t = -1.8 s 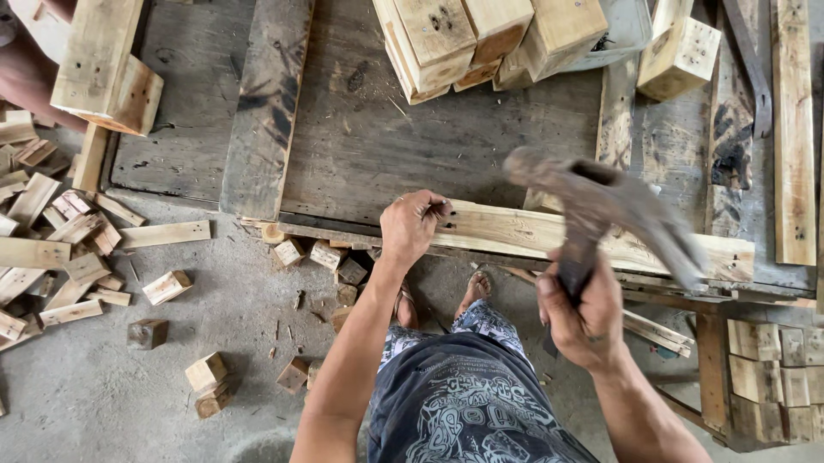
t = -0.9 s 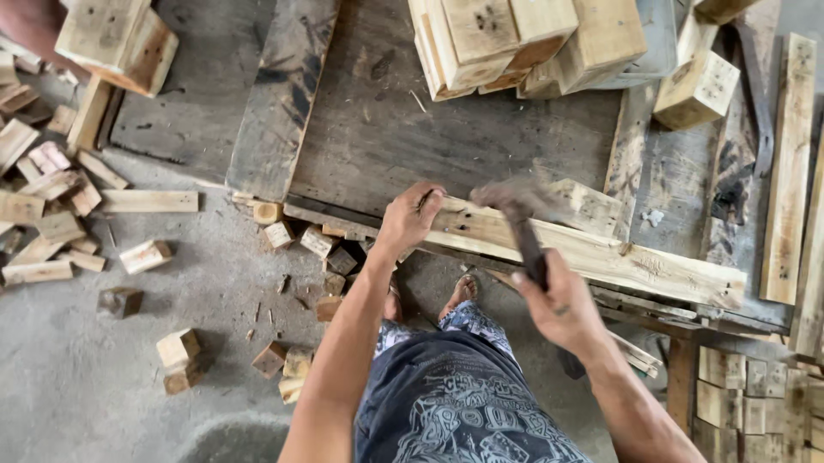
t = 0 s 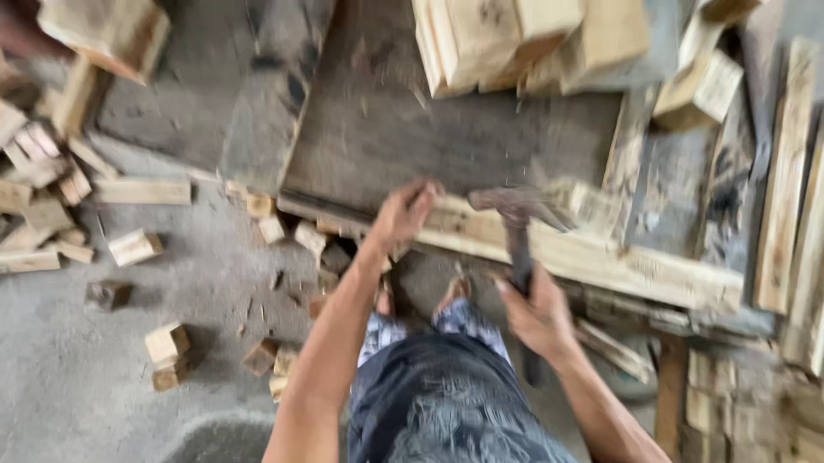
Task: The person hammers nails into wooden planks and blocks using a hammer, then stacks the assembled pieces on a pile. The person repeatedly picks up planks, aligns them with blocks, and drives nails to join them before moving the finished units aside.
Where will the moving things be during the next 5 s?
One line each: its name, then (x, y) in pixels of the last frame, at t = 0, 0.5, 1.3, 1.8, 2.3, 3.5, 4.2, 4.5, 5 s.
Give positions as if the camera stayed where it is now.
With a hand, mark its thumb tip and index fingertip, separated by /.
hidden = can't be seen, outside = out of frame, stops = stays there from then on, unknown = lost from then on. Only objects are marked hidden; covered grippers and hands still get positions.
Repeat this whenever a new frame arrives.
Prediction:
claw hammer: (519, 247) (531, 246) (504, 248) (501, 266) (557, 352) (639, 417) (681, 388) (692, 385) (768, 362)
long pale plank with a knot: (579, 255) (582, 253) (574, 241) (575, 237) (551, 241) (557, 261) (573, 261) (574, 262) (582, 264)
left hand: (440, 188)/(445, 187) (437, 183)/(441, 180) (439, 185)/(444, 181) (440, 177)/(447, 178) (493, 262)/(511, 207) (645, 274)/(662, 245) (657, 279)/(672, 256) (654, 273)/(666, 254) (639, 279)/(665, 249)
right hand: (504, 279)/(520, 271) (524, 293)/(534, 286) (488, 278)/(504, 261) (488, 289)/(502, 282) (530, 370)/(536, 363) (616, 430)/(622, 434) (653, 403)/(661, 408) (663, 400)/(671, 405) (728, 378)/(743, 371)

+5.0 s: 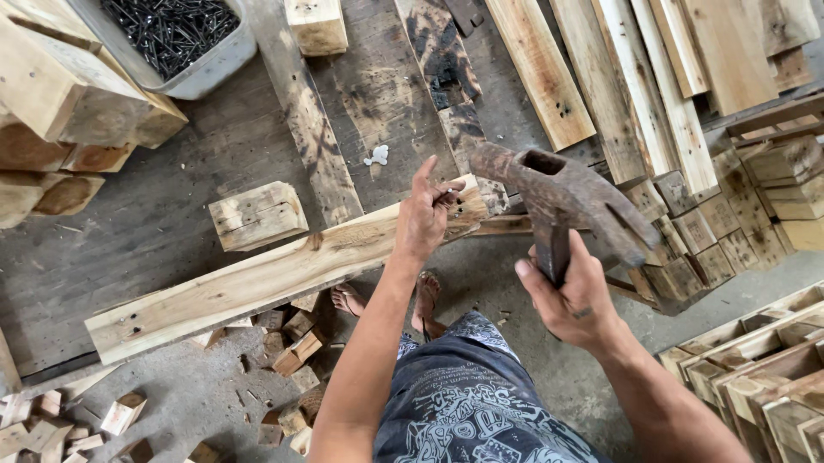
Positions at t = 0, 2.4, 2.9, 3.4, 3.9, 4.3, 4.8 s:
claw hammer: (554, 225) (528, 252) (525, 250) (513, 232) (502, 214) (505, 235) (498, 244)
handful of dark nails: hidden hidden hidden hidden hidden outside (154, 13)
left hand: (443, 198)/(432, 160) (423, 255)/(403, 198) (286, 46)/(275, 15) outside/(205, 7) outside outside outside
right hand: (522, 269)/(538, 250) (528, 286)/(533, 281) (499, 273)/(506, 265) unknown

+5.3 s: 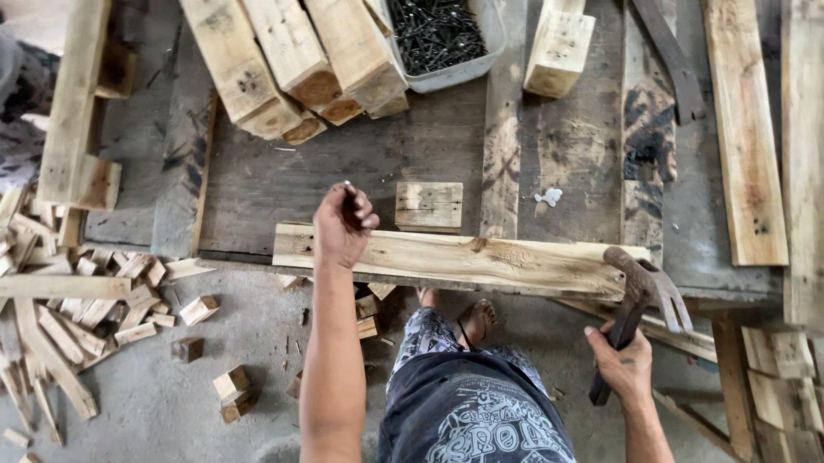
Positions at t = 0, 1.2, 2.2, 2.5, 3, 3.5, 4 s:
claw hammer: (628, 315) (611, 309) (576, 359) (560, 349) (566, 354) (538, 310) (579, 346)
handful of dark nails: (349, 206) hidden (462, 240) (460, 257) (462, 265) (464, 258) hidden
left hand: (343, 182)/(352, 187) (463, 240)/(459, 246) (469, 244)/(468, 238) (470, 260)/(471, 253) (472, 267)/(476, 261) (473, 265)/(476, 257) (431, 282)/(439, 224)
right hand: (589, 329)/(601, 335) (561, 301)/(570, 310) (543, 377)/(549, 374) (537, 371)/(544, 355) (516, 365)/(536, 340) (520, 342)/(535, 326) (554, 369)/(561, 360)

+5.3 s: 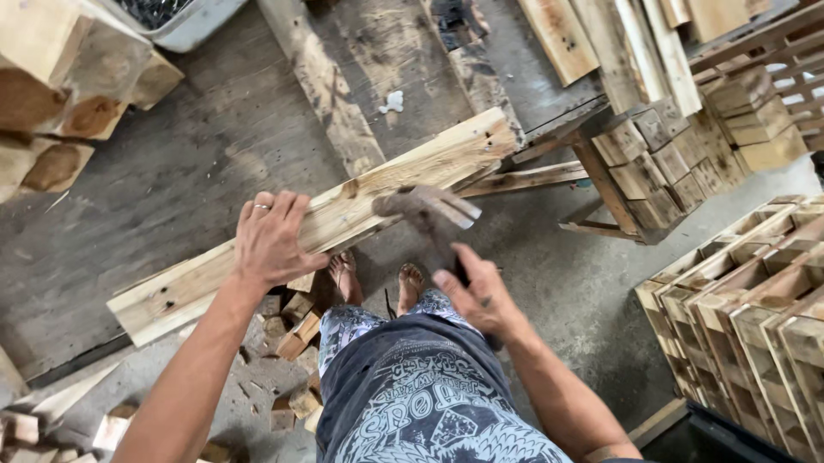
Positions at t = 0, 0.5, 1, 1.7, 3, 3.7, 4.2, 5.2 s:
claw hammer: (440, 242) (499, 126) (521, 118) (600, 244) (424, 234) (546, 278) (580, 260) (415, 234)
long pale plank with a knot: (319, 224) (333, 217) (346, 208) (336, 217) (335, 218) (335, 214) (334, 213) (335, 203)
left hand: (320, 260)/(306, 201) (334, 250)/(315, 199) (354, 239)/(325, 190) (337, 247)/(318, 197) (351, 249)/(320, 197) (353, 242)/(321, 195) (356, 242)/(320, 195) (251, 248)/(255, 241)
right hand: (438, 273)/(441, 254) (499, 152)/(503, 117) (518, 146)/(520, 112) (572, 250)/(572, 222) (418, 261)/(430, 247) (566, 320)/(568, 274) (455, 253)/(466, 241) (406, 259)/(418, 251)

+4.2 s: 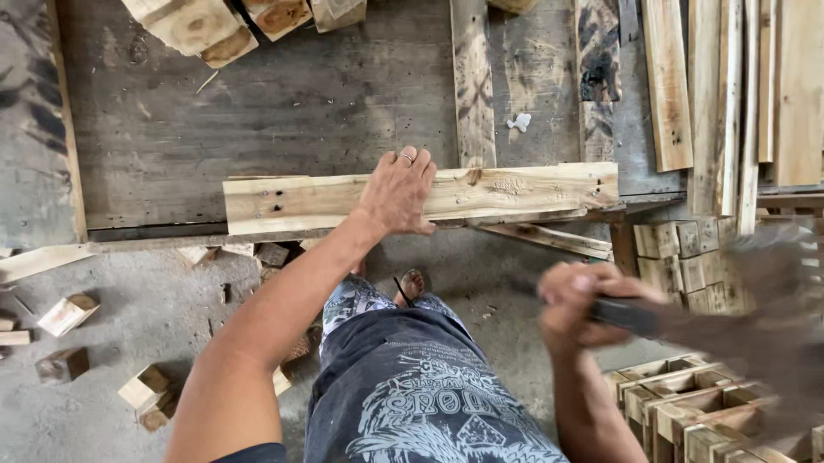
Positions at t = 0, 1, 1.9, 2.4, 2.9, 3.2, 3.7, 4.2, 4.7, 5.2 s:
claw hammer: (669, 322) (489, 248) (494, 245) (503, 212) (590, 227) (681, 234) (641, 290) (645, 353) (472, 228) (542, 228)
left hand: (430, 229)/(418, 174) (338, 194)/(342, 190) (428, 174)/(432, 165) (428, 181)/(414, 154) (375, 211)/(378, 177) (375, 214)/(383, 179) (375, 224)/(383, 184) (373, 215)/(380, 184) (365, 222)/(376, 174) (350, 225)/(362, 166)
right hand: (546, 274)/(557, 267) (467, 263)/(480, 260) (472, 265)/(483, 268) (488, 251)/(500, 254) (500, 246)/(507, 234) (585, 268)/(590, 256) (540, 274)/(541, 265) (486, 270)/(494, 257) (466, 258)/(477, 244) (516, 243)/(528, 239)

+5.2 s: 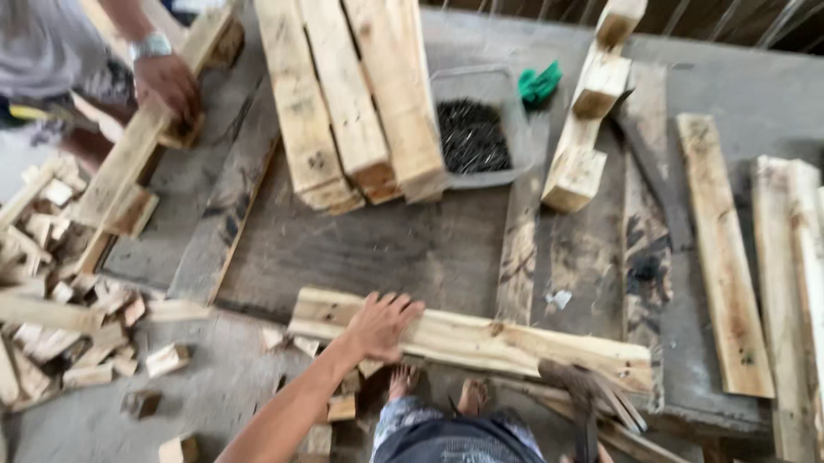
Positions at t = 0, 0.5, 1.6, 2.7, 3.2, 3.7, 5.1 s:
claw hammer: (586, 414) (618, 362) (608, 374) (618, 364) (691, 349) stops
long pale plank with a knot: (470, 341) (459, 218) (575, 119) (580, 111) hidden hidden (582, 181)
row of three wooden blocks: outside outside outside outside outside outside (504, 344)
left hand: (395, 352)/(419, 304) (423, 331)/(400, 283) (595, 143)/(553, 110) (600, 144)/(563, 102) outside outside (428, 340)/(422, 318)
right hand: (562, 424)/(578, 423) (598, 389)/(616, 385) (587, 384)/(610, 373) (589, 386)/(607, 378) (684, 440)/(695, 424) outside (560, 374)/(584, 360)

